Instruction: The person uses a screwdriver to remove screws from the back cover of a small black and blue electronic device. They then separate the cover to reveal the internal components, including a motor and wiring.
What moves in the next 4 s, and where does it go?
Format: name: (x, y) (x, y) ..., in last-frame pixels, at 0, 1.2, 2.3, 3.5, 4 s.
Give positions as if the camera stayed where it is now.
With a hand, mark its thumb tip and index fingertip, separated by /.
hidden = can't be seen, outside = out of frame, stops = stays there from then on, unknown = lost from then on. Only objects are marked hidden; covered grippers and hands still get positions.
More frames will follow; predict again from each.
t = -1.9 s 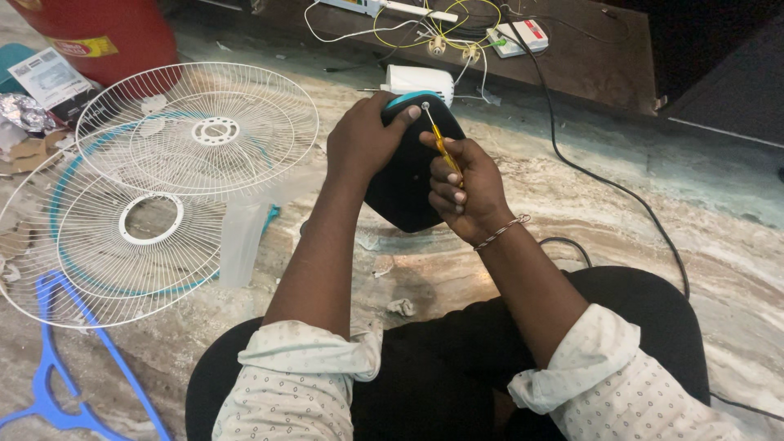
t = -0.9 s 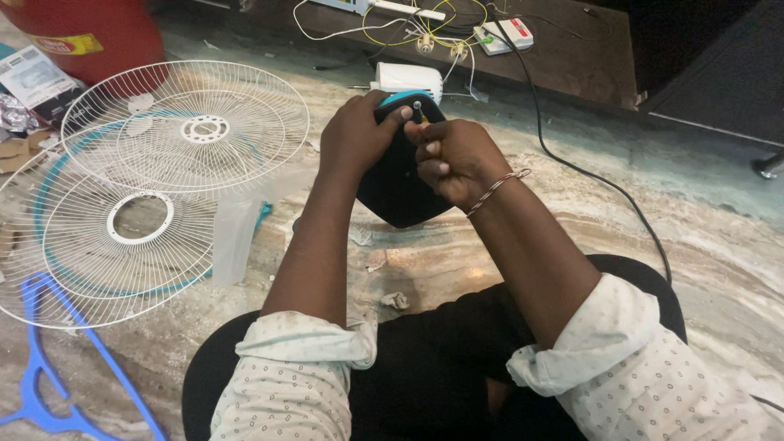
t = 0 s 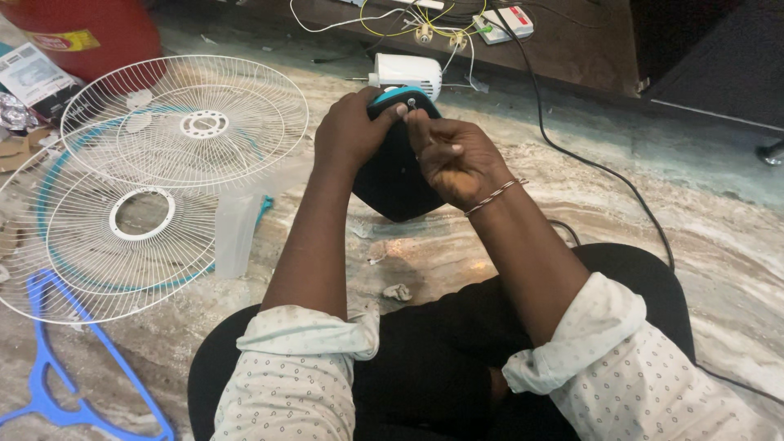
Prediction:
yellow-handled screwdriver: hidden (436, 145) (427, 141) (424, 162) (429, 159)
small silver screw: (412, 102) (417, 107) hidden (418, 121) (414, 120)
left hand: (403, 109)/(382, 91) (403, 114)/(385, 99) (401, 121)/(386, 104) stops
right hand: (422, 114)/(413, 110) (438, 123)/(414, 119) (426, 109)/(419, 115) (431, 136)/(409, 134) (423, 127)/(409, 125)

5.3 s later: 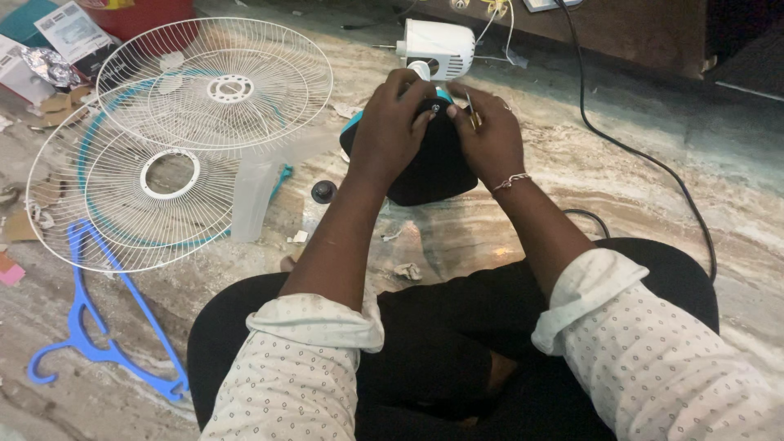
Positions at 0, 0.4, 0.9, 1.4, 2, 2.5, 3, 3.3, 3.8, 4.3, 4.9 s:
black vented base cover: (424, 149) (427, 148) (429, 153) (429, 154) (428, 155) (431, 152) (429, 152) (420, 150) (410, 150) stops
left hand: (432, 118)/(430, 92) (435, 115)/(432, 107) (435, 115)/(424, 106) (437, 114)/(430, 104) (440, 114)/(424, 109) (439, 113)/(429, 107) (438, 116)/(424, 114) (412, 113)/(404, 113) (348, 199)/(347, 199) (331, 197)/(333, 192) (347, 165)/(342, 156)
right hand: (446, 107)/(449, 79) (447, 108)/(446, 93) (448, 112)/(447, 97) (449, 110)/(450, 96) (450, 109)/(451, 96) (450, 109)/(452, 96) (453, 111)/(454, 99) (455, 111)/(455, 96) (454, 112)/(453, 98) (457, 112)/(455, 98) (454, 126)/(459, 102)

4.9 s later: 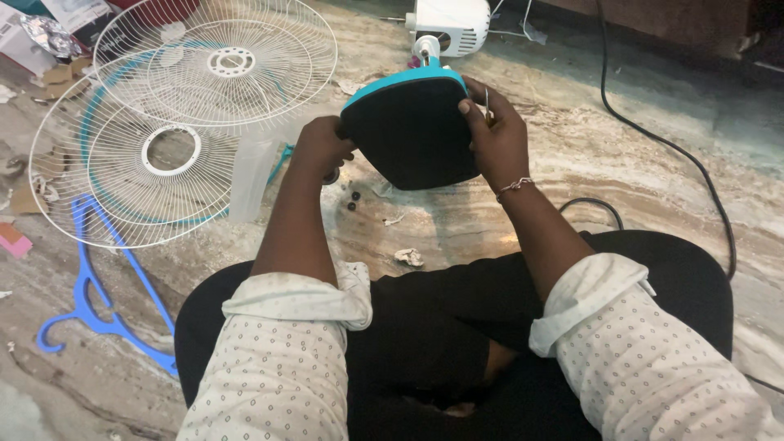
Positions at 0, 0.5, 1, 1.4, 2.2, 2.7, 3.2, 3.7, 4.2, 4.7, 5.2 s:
yellow-handled screwdriver: (488, 114) (497, 131) (499, 129) (500, 129) (500, 125) hidden hidden hidden (505, 148) stops
black vented base cover: (413, 130) (417, 133) (419, 132) (420, 132) (427, 133) (425, 136) (423, 137) (426, 136) stops
teal fan base with white motor: (416, 89) (419, 93) (421, 93) (422, 92) (428, 92) (425, 96) (423, 95) (428, 95) stops
left hand: (354, 149)/(349, 139) (369, 130)/(341, 110) (369, 129)/(342, 114) (370, 128)/(343, 113) (407, 121)/(386, 89) (411, 125)/(388, 91) (411, 125)/(397, 87) (411, 122)/(391, 89) (382, 126)/(366, 101) (368, 136)/(354, 125) (379, 135)/(367, 111)
right hand: (462, 109)/(468, 84) (466, 126)/(478, 114) (462, 130)/(480, 120) (461, 131)/(479, 120) (461, 134)/(478, 113) (438, 113)/(456, 77) (442, 119)/(459, 86) (456, 136)/(482, 119) (469, 164)/(492, 156) stops

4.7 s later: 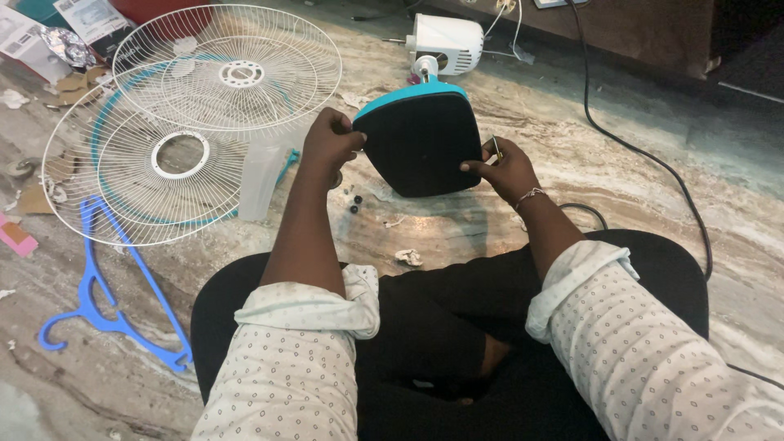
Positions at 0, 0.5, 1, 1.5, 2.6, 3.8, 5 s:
yellow-handled screwdriver: (499, 153) (500, 154) (499, 156) (498, 157) (457, 27) (404, 72) (392, 74)
left hand: (362, 140)/(349, 129) (373, 139)/(361, 115) (378, 140)/(370, 110) (380, 141)/(371, 111) (383, 136)/(366, 109) (386, 140)/(370, 113) (392, 145)/(374, 123)
right hand: (463, 168)/(483, 163) (464, 169)/(482, 162) (464, 170)/(482, 164) (464, 170)/(483, 164) (457, 41)/(448, 38) (393, 91)/(402, 81) (388, 99)/(395, 88)

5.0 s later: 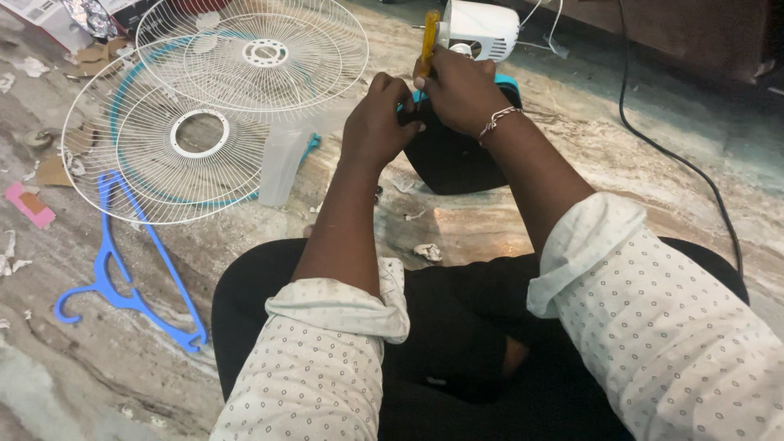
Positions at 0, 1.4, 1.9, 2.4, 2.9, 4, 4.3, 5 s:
yellow-handled screwdriver: (426, 56) (544, 146) (580, 110) (534, 115) (478, 173) (574, 105) (564, 110) (566, 119)
black vented base cover: (458, 141) (457, 134) (466, 75) (444, 42) (461, 36) (463, 47) (465, 55) (472, 54)
teal fan base with white motor: (461, 98) (455, 92) (461, 61) (440, 34) (457, 29) (458, 42) (452, 46) (461, 45)
left hand: (420, 131)/(404, 107) (414, 144)/(392, 115) (414, 76)/(392, 74) (374, 40)/(367, 52) (387, 33)/(384, 45) (390, 49)/(381, 53) (386, 53)/(372, 57) (387, 44)/(383, 48)
right hand: (421, 82)/(427, 72) (522, 164)/(526, 159) (562, 107)/(557, 99) (538, 123)/(545, 105) (469, 174)/(480, 163) (548, 90)/(558, 59) (542, 90)/(546, 71) (581, 80)/(547, 65)

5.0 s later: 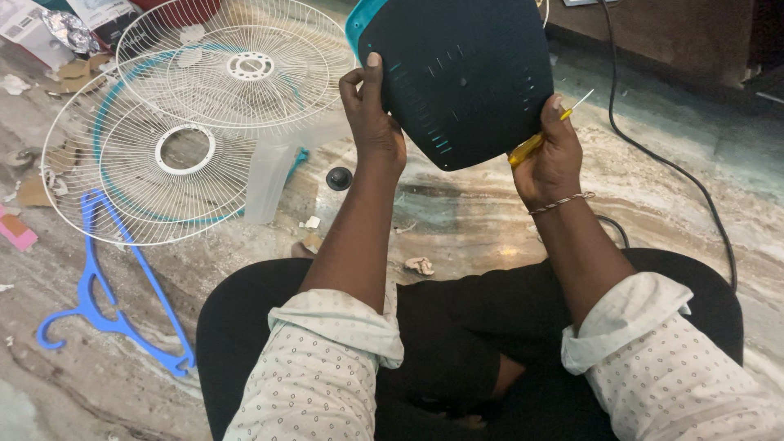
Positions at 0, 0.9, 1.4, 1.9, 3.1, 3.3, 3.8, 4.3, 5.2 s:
yellow-handled screwdriver: (548, 132) (537, 136) (540, 135) (539, 138) (537, 136) (536, 137) (531, 137) (539, 134) (550, 136)
black vented base cover: (456, 74) (399, 72) (289, 71) (276, 117) (307, 40) stops
teal fan base with white motor: (446, 64) (462, 70) (455, 68) (449, 70) (448, 72) (447, 71) (442, 68) (446, 72) (455, 87)
left hand: (375, 63)/(372, 66) (311, 77)/(334, 70) (238, 138)/(259, 112) (253, 129)/(264, 127) (367, 103)/(420, 117) (379, 98)/(426, 111) (439, 115)/(425, 100) (433, 108)/(427, 99) (420, 87)/(404, 72)
right hand: (559, 97)/(529, 82) (542, 103)/(523, 85) (544, 107)/(526, 89) (544, 109)/(525, 91) (543, 109)/(522, 91) (543, 109)/(522, 90) (536, 107)/(515, 88) (533, 112)/(524, 95) (538, 123)/(525, 127)

